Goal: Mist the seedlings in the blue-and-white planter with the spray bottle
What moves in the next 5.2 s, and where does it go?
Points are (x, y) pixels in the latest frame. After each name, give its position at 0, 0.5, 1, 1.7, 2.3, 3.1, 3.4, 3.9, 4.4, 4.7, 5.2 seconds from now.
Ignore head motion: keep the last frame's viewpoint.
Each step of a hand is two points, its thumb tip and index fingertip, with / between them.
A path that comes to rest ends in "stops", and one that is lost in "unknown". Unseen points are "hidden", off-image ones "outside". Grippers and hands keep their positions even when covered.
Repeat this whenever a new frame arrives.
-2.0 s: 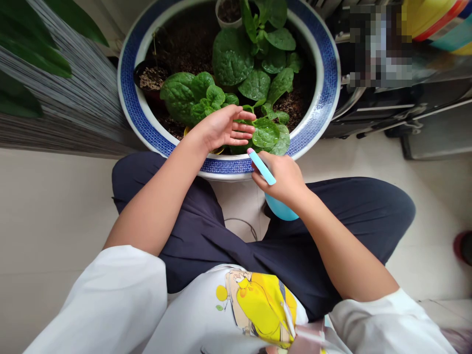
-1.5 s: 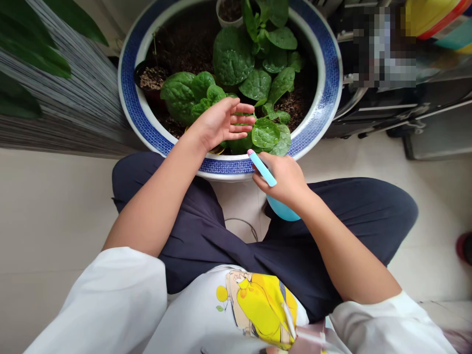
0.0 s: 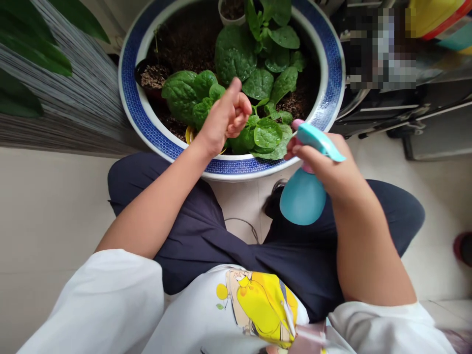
light blue spray bottle: (307, 179) (309, 219) (292, 220) (256, 208) (257, 206) (255, 209) (253, 209) (250, 210) stops
left hand: (239, 72)/(245, 115) (292, 253)/(285, 194) (292, 247)/(281, 212) (289, 178)/(283, 177) (294, 180)/(280, 185) (287, 185)/(281, 185) (277, 183)/(274, 187) (275, 189)/(273, 189) (275, 195)/(276, 188) (276, 194)/(276, 189) (276, 191)/(273, 187)
right hand: (293, 150)/(285, 140) (316, 190)/(316, 162) (289, 238)/(286, 200) (246, 212)/(261, 198) (244, 209)/(262, 197) (239, 215)/(257, 199) (237, 216)/(254, 202) (235, 217)/(250, 198) (234, 218)/(250, 194) stops

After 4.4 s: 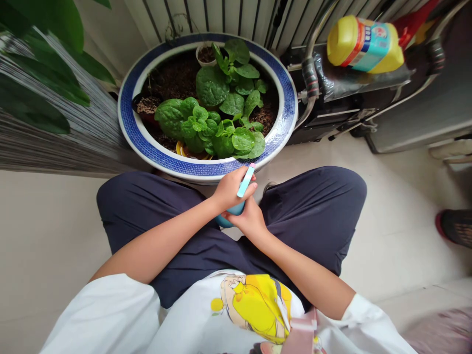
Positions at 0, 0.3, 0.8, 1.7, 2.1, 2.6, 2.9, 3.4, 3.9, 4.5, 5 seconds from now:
light blue spray bottle: (235, 205) (236, 205) (236, 205) (235, 204) (235, 204) (235, 204) (234, 203) (233, 201) (242, 195) (262, 206) (262, 193)
left hand: (254, 185)/(254, 180) (255, 184)/(255, 181) (254, 182)/(252, 180) (249, 178)/(247, 180) (249, 178)/(246, 181) (247, 178)/(246, 181) (249, 180)/(249, 174) (253, 181)/(247, 158) (259, 199)/(253, 154) (260, 231)/(265, 200) (263, 217)/(259, 187)
right hand: (224, 213)/(236, 191) (225, 212)/(237, 189) (224, 213)/(235, 190) (225, 212)/(234, 197) (224, 213)/(234, 198) (224, 212)/(234, 196) (224, 213)/(234, 195) (224, 212)/(234, 195) (233, 206)/(244, 188) (261, 204)/(271, 172) (258, 172)/(255, 169)

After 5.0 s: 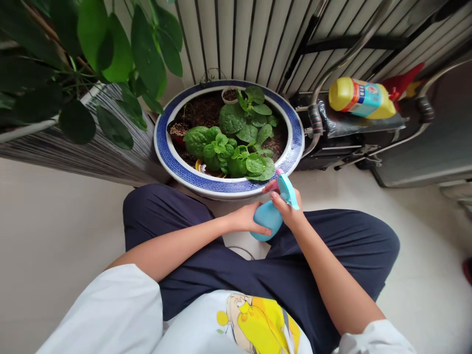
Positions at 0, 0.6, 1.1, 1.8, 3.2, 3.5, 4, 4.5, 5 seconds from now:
light blue spray bottle: (271, 212) (271, 209) (266, 213) (264, 216) (264, 212) (265, 212) (267, 215) (265, 216) (263, 217)
left hand: (272, 236)/(268, 208) (271, 232)/(270, 206) (266, 236)/(267, 208) (266, 237)/(260, 217) (266, 235)/(263, 211) (265, 234)/(264, 209) (264, 238)/(266, 212) (262, 236)/(266, 209) (262, 238)/(262, 209)
right hand: (270, 192)/(267, 190) (269, 191)/(267, 177) (266, 188)/(263, 195) (265, 188)/(260, 192) (262, 195)/(259, 189) (259, 204)/(258, 179) (259, 209)/(258, 190) (263, 201)/(262, 200) (255, 202)/(252, 188)

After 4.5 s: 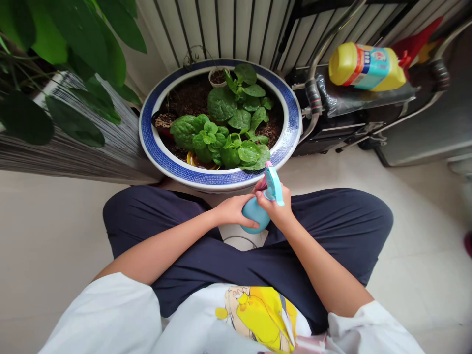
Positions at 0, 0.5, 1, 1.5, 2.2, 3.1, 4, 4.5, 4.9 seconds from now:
left hand: (258, 228)/(262, 200) (259, 229)/(258, 200) (260, 231)/(259, 207) (261, 230)/(261, 205) (261, 233)/(255, 217) (262, 233)/(257, 217) (259, 229)/(258, 208) stops
right hand: (257, 192)/(256, 191) (248, 194)/(245, 179) (247, 196)/(248, 196) (248, 196)/(249, 198) (249, 195)/(249, 192) (248, 194)/(248, 192) (247, 198)/(245, 183) (249, 200)/(250, 181) (249, 201)/(254, 183)

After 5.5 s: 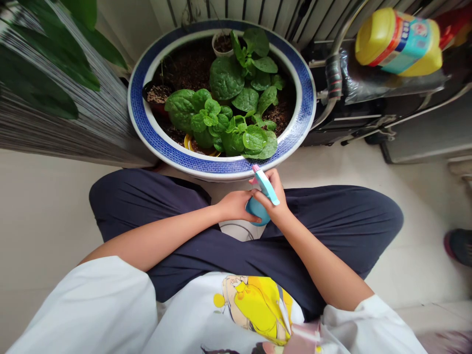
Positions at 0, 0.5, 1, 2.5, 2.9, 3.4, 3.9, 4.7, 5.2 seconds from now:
light blue spray bottle: (260, 203) (261, 203) (259, 203) (259, 199) (264, 196) (268, 191) (265, 190) stops
left hand: (261, 222)/(259, 200) (261, 223)/(259, 200) (260, 222)/(258, 202) (260, 218)/(258, 199) (261, 215)/(266, 186) (267, 209)/(270, 181) (267, 205)/(268, 179) stops
right hand: (253, 192)/(263, 183) (255, 191)/(257, 188) (251, 191)/(253, 183) (251, 187)/(250, 185) (262, 183)/(261, 179) (279, 167)/(276, 173) (274, 161)/(273, 172) (271, 164)/(270, 158) (271, 164)/(268, 161)

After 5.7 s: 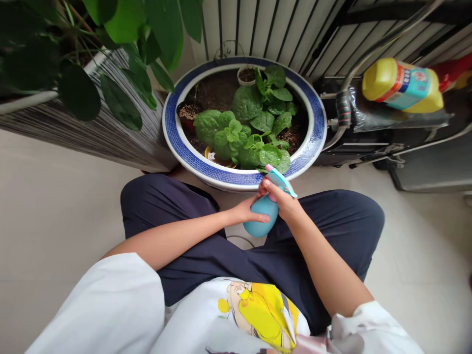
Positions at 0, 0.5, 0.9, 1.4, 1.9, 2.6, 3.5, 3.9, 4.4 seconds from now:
light blue spray bottle: (265, 206) (263, 209) (283, 207) (273, 193) (275, 166) (263, 165) (261, 167) (258, 170) (254, 171)
left hand: (272, 220)/(272, 197) (270, 220)/(270, 200) (289, 215)/(290, 196) (281, 192)/(266, 175) (292, 147)/(284, 140) (278, 143)/(275, 150) (274, 142)/(273, 150) (267, 144)/(267, 151) (264, 146)/(264, 154)
right hand: (264, 181)/(262, 168) (261, 181)/(259, 169) (295, 183)/(286, 164) (263, 205)/(278, 181) (260, 183)/(281, 164) (253, 171)/(260, 164) (250, 180)/(263, 160) (251, 179)/(256, 166) (247, 183)/(252, 167)

